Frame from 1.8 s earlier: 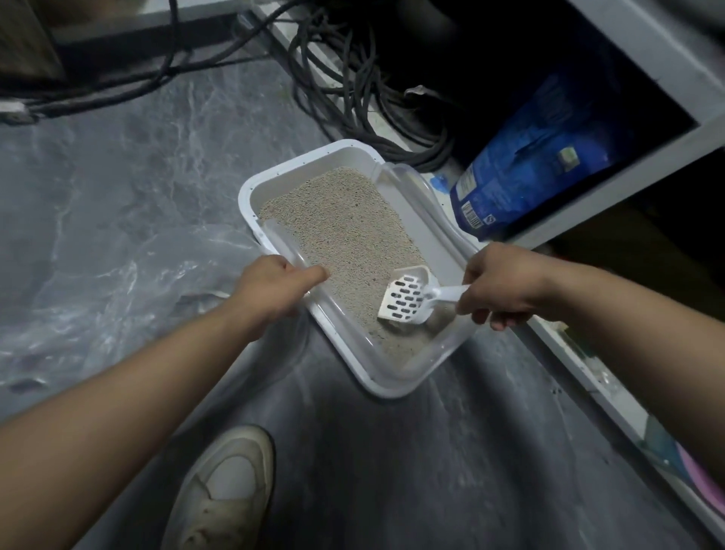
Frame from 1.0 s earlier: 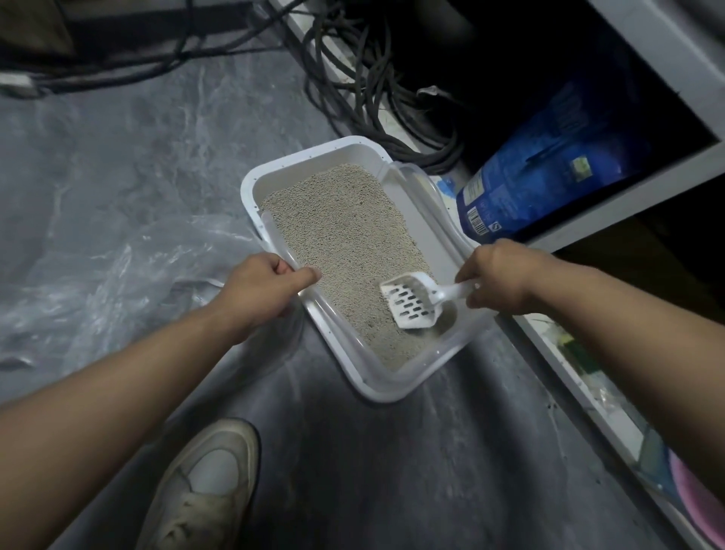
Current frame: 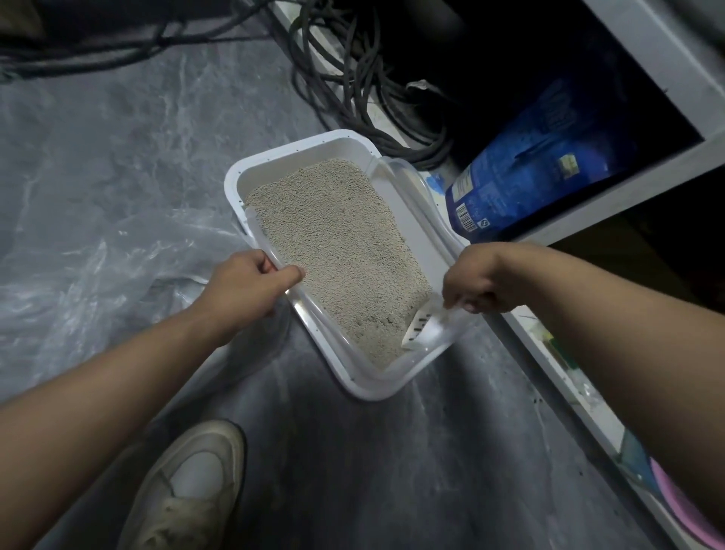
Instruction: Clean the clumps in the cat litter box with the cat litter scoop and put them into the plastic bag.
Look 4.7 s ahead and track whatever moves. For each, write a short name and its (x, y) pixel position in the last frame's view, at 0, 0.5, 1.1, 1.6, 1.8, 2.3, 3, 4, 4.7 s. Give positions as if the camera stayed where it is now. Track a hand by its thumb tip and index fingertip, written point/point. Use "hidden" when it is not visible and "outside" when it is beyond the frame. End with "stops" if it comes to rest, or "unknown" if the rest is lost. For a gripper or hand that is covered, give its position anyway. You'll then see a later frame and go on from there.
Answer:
white slotted litter scoop: (424, 325) (435, 320) (410, 300) (409, 295) (421, 328) (392, 324) (385, 313) (333, 250) (313, 217)
left hand: (304, 268)/(272, 281) (303, 268)/(273, 281) (303, 269)/(273, 279) (302, 271)/(275, 279) (303, 270)/(275, 279) (301, 271)/(274, 280) (302, 268)/(287, 281) (302, 266)/(289, 276) (299, 266)/(283, 274)
right hand: (452, 301)/(456, 306) (466, 305)/(467, 306) (435, 307)/(440, 299) (437, 306)/(445, 302) (460, 315)/(469, 321) (421, 322)/(430, 334) (419, 310)/(426, 328) (346, 266)/(347, 280) (323, 225)/(318, 260)

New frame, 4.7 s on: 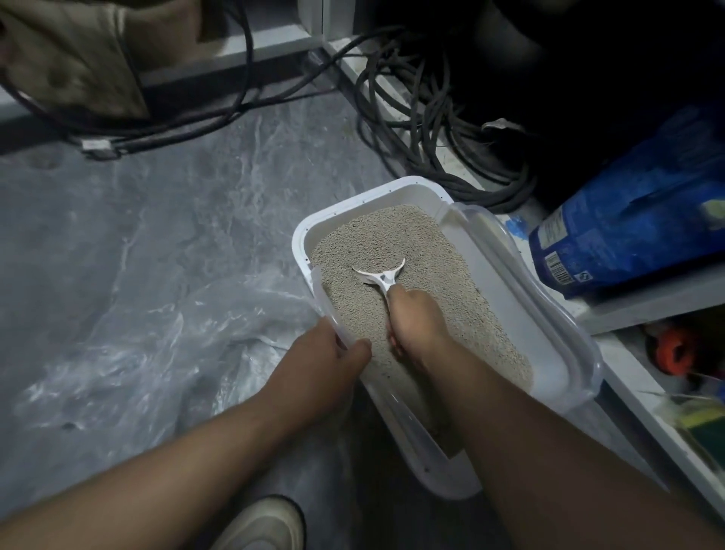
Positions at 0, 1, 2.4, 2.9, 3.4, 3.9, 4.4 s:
white slotted litter scoop: (381, 274) (417, 294) (424, 296) (430, 288) (347, 292) (251, 383) (264, 380)
clear plastic bag: (198, 357) (198, 357) (198, 357) (198, 357) (198, 357) (199, 407) (202, 407)
left hand: (367, 335)/(350, 345) (372, 339)/(356, 348) (366, 342)/(357, 351) (376, 337)/(347, 358) (255, 354)/(255, 335) (173, 377)/(199, 335) (163, 349)/(183, 334)
right hand: (391, 283)/(385, 320) (426, 337)/(421, 373) (432, 341)/(423, 380) (440, 337)/(430, 371) (375, 374)/(376, 404) (287, 461)/(296, 466) (299, 453)/(303, 453)

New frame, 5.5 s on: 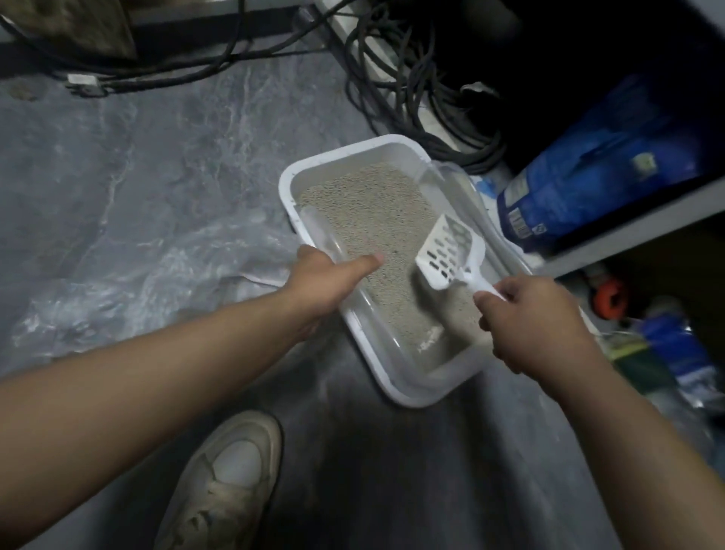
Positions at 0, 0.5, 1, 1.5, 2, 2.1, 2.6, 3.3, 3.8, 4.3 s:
white slotted litter scoop: (451, 255) (448, 337) (422, 345) (404, 329) (381, 300) (378, 295) (353, 261) (336, 234) (337, 221) (394, 222)
left hand: (385, 249)/(327, 252) (354, 284)/(295, 246) (351, 289)/(338, 294) (354, 289)/(338, 300) (359, 283)/(342, 292) (358, 284)/(345, 293) (352, 284)/(345, 295) (354, 274)/(348, 291) (352, 280)/(343, 291) (352, 285)/(340, 291)
right hand: (479, 292)/(484, 317) (498, 333)/(495, 345) (443, 332)/(449, 359) (428, 332)/(437, 352) (398, 308)/(405, 334) (391, 303)/(398, 328) (367, 273)/(375, 303) (342, 252)/(339, 268) (349, 251)/(348, 276) (400, 259)/(392, 286)

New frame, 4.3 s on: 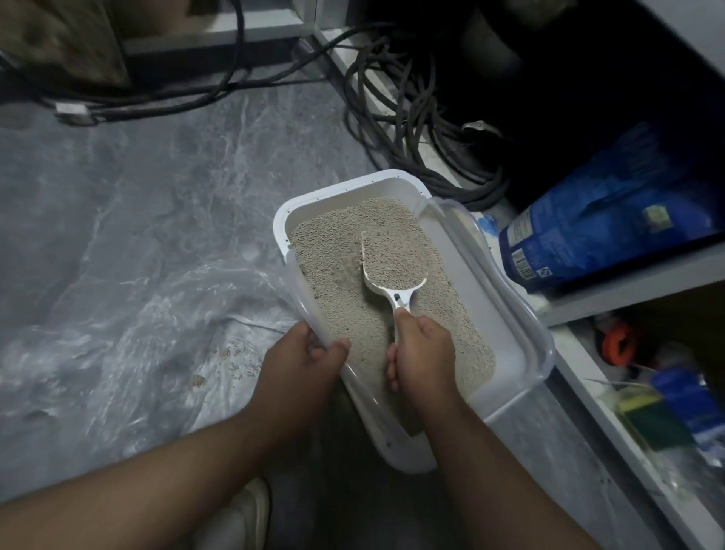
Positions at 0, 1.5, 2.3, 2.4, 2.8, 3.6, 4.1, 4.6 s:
white slotted litter scoop: (394, 268) (399, 284) (405, 281) (409, 280) (411, 280) (410, 282) (417, 267) (342, 287)
left hand: (350, 340)/(336, 342) (349, 340)/(339, 343) (346, 337)/(339, 338) (346, 339)/(339, 339) (350, 339)/(341, 339) (349, 340)/(340, 340) (369, 327)/(329, 318) (223, 333)/(239, 308)
right hand: (400, 307)/(392, 335) (405, 327)/(393, 356) (407, 326)/(394, 356) (410, 326)/(395, 355) (411, 326)/(395, 352) (411, 327)/(399, 354) (414, 326)/(402, 349) (352, 368)/(345, 392)

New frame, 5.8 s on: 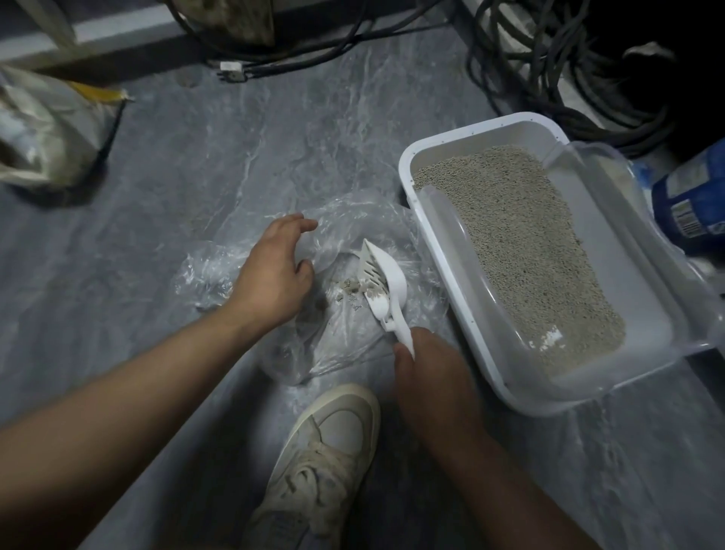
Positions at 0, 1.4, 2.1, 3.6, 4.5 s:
white slotted litter scoop: (383, 287) (622, 248) (615, 282) (534, 326) (484, 264)
clear plastic bag: (319, 286) (314, 271) stops
left hand: (303, 262)/(312, 223) (477, 240)/(442, 274) (492, 277)/(464, 312) (479, 280)/(467, 315) (477, 281)/(473, 315)
right hand: (400, 341)/(405, 351) (651, 303)/(659, 335) (658, 308)/(669, 292) (560, 334)/(573, 360) (507, 274)/(508, 302)

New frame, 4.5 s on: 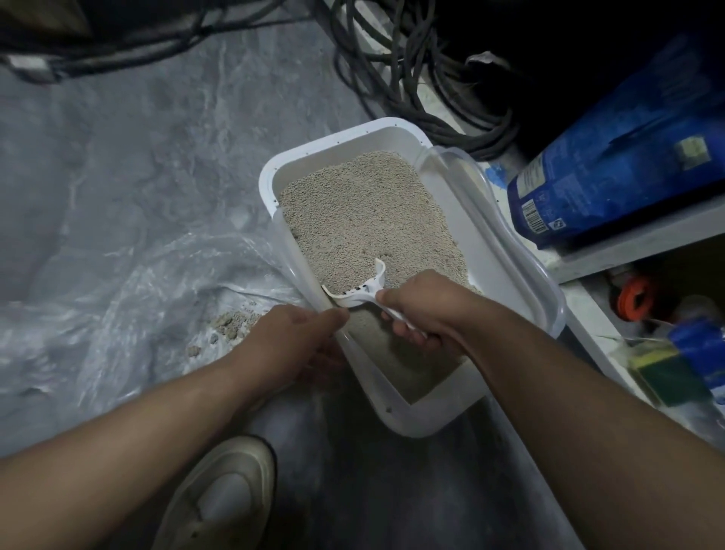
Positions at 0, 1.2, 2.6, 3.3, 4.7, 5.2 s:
white slotted litter scoop: (358, 286) (328, 243) (320, 220) (376, 226) (392, 243) (391, 242)
right hand: (381, 294)/(387, 322) (343, 261)/(337, 288) (329, 250)/(338, 289) (378, 275)/(379, 313) (387, 294)/(382, 328) (384, 295)/(380, 324)

